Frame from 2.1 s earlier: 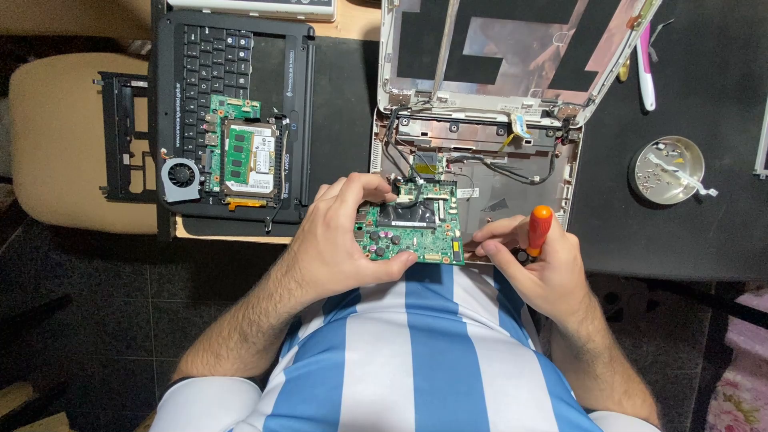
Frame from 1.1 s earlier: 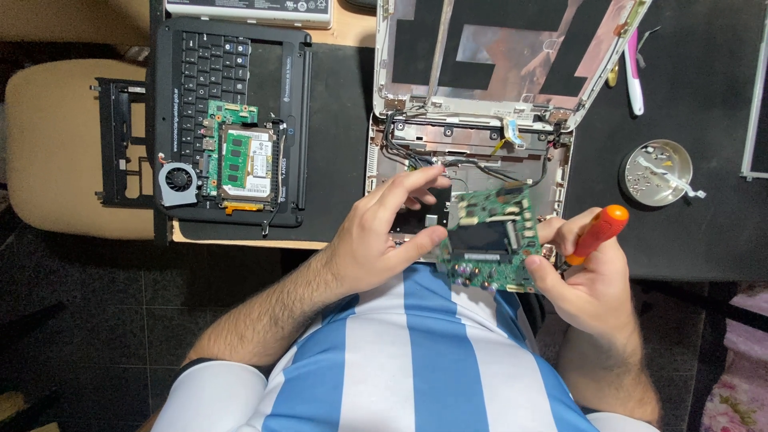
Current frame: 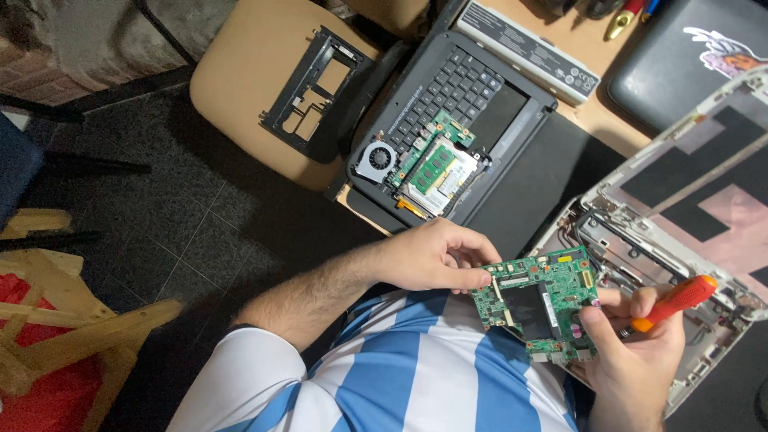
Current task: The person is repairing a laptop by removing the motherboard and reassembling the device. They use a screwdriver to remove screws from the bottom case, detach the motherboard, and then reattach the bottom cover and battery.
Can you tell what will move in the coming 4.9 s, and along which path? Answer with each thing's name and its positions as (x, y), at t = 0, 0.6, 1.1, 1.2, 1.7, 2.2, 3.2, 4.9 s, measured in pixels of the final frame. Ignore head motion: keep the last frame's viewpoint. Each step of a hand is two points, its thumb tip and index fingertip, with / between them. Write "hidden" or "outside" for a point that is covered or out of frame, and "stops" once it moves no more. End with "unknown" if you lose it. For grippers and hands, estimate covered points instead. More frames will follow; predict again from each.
green motherboard: (536, 307) (448, 87) (457, 85) stops
orange-handled screwdriver: (670, 307) (628, 262) (615, 249) (613, 248) (617, 262) outside outside outside
left hand: (489, 282)/(498, 275) (398, 89)/(395, 91) (409, 80)/(414, 79) (407, 81)/(407, 80) (399, 84)/(397, 74) (532, 274)/(508, 284) (540, 254)/(564, 259) (597, 224)/(587, 230)
right hand: (590, 307)/(635, 313) (581, 287)/(600, 285) (570, 276)/(593, 283) (568, 279)/(589, 283) (560, 290)/(586, 294) (711, 368)/(683, 364) (724, 370)/outside outside

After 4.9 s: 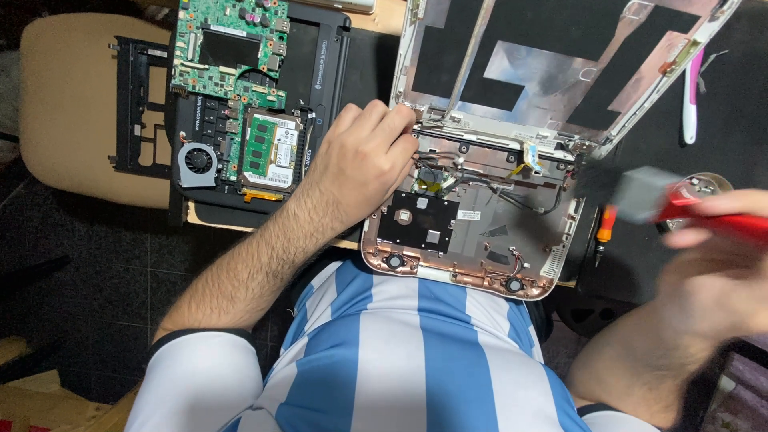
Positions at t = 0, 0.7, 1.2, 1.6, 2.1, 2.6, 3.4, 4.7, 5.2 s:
red paintbrush with gold tip: (696, 209) (471, 207) (442, 206) (479, 212) (455, 225) (453, 256) (437, 261) (431, 224) (438, 232)
right hand: outside/(710, 206) (494, 212)/(495, 201) (461, 226)/(464, 208) (504, 237)/(504, 215) (479, 251)/(478, 238) (457, 290)/(459, 273) (448, 285)/(452, 265) (451, 240)/(449, 236) (466, 233)/(461, 231)

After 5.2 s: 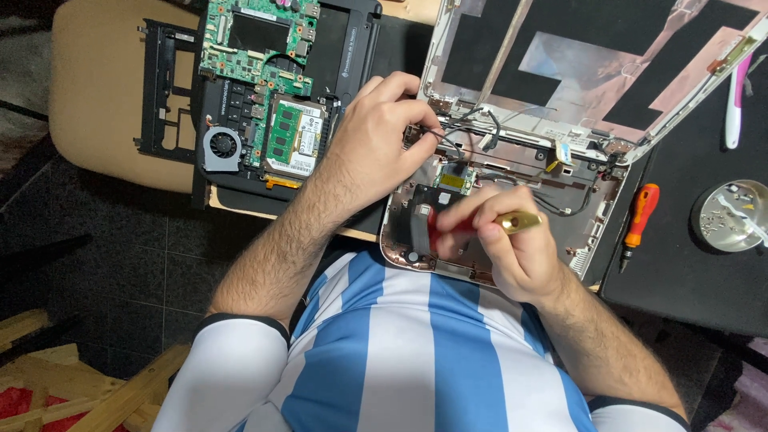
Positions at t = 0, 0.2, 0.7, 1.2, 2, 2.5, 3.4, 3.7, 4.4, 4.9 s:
red paintbrush with gold tip: (462, 224) (460, 219) (521, 250) (668, 262) (664, 253) (672, 282) (677, 256) (659, 273) (704, 310) (704, 187)
left hand: (433, 134)/(431, 132) (433, 133)/(431, 133) (418, 161)/(437, 121) (491, 187)/(487, 196) (492, 182)/(508, 174) (495, 202)/(505, 175) (494, 203)/(506, 175) (495, 203)/(507, 175) (495, 200)/(507, 173) (478, 167)/(474, 151)
right hand: (491, 226)/(485, 224) (485, 235)/(482, 225) (545, 266)/(534, 260) (701, 276)/(684, 260) (632, 239)/(642, 276) (643, 277)/(664, 310) (637, 255)/(645, 276) (616, 266)/(628, 280) (663, 304)/(674, 316) (649, 222)/(644, 201)

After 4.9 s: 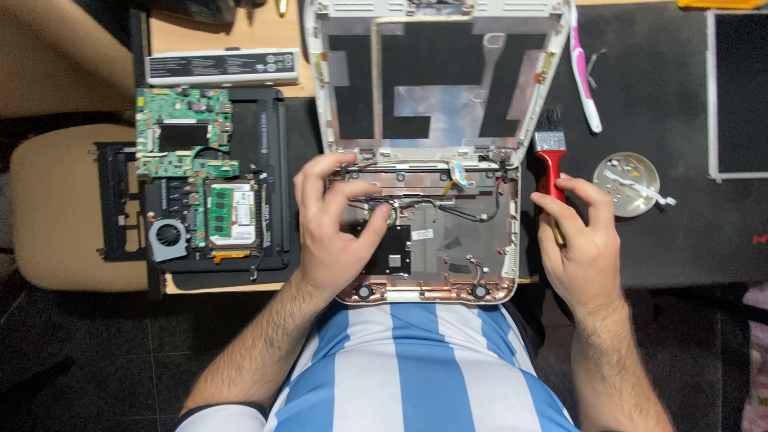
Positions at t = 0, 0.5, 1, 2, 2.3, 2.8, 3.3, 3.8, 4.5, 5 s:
white laptop shell with sticker: (426, 168) (428, 163) (428, 167) (437, 230) (424, 234) (433, 234) (403, 209) (2, 188) (42, 209) (46, 212)
left hand: (383, 202)/(374, 190) (322, 111)/(288, 64) (343, 89)/(297, 40) (322, 291)/(333, 262) (342, 297)/(325, 249) (349, 285)/(325, 235) (321, 317)/(315, 249) (32, 320)/(26, 278) (56, 241)/(49, 238) (84, 242)/(65, 254)
right hand: (549, 210)/(537, 194) (508, 234)/(508, 210) (504, 306)/(513, 267) (514, 310)/(588, 260) (493, 321)/(510, 279) (525, 295)/(527, 252) (502, 271)/(521, 206) (360, 211)/(367, 158) (362, 186)/(375, 164) (370, 193)/(375, 179)

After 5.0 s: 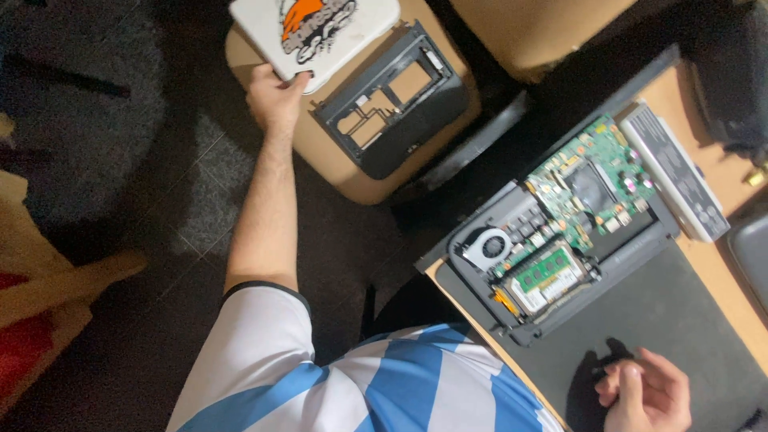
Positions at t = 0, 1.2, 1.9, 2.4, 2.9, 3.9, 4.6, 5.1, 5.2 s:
white laptop shell with sticker: (314, 26) (309, 2) stops
dark gray laptop with sticker: (752, 252) (752, 252) (752, 252) outside (701, 356) (646, 411) (711, 427) (639, 414) (645, 421)
left hand: (308, 78)/(282, 70) (632, 407)/(678, 371) outside outside (690, 399)/(707, 345) outside/(639, 403) (706, 419)/outside (595, 399)/(612, 341) (606, 402)/(648, 365)
right hand: (632, 359)/(643, 351) outside outside outside outside outside outside outside outside

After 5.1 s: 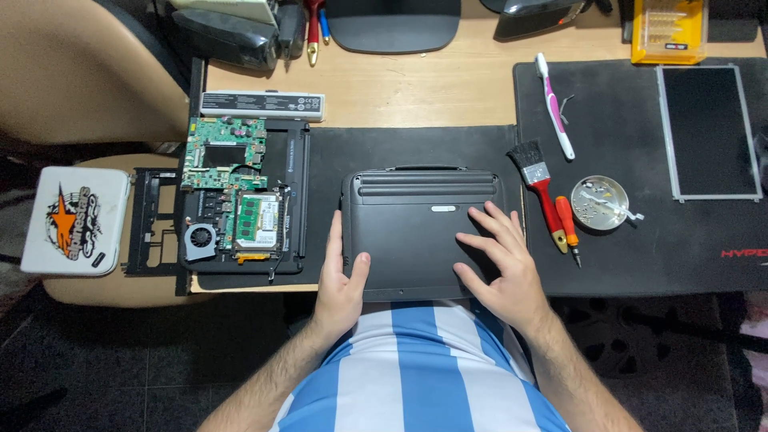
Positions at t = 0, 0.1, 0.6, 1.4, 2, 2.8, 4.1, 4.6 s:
black laptop battery: (426, 185) (426, 185) (426, 185) (426, 185) (431, 186) (424, 186) (391, 136) (393, 136)
left hand: (361, 256)/(335, 213) (362, 251)/(350, 205) (417, 254)/(423, 217) (450, 246)/(453, 212) (414, 202)/(405, 177) (409, 205)/(422, 187) (299, 120)/(291, 85) (305, 102)/(302, 79)
right hand: (455, 264)/(455, 236) (453, 264)/(454, 237) (454, 257)/(461, 232) (474, 246)/(499, 210) (470, 205)/(460, 179) (460, 205)/(457, 185) (413, 158)/(413, 118) (410, 158)/(412, 121)

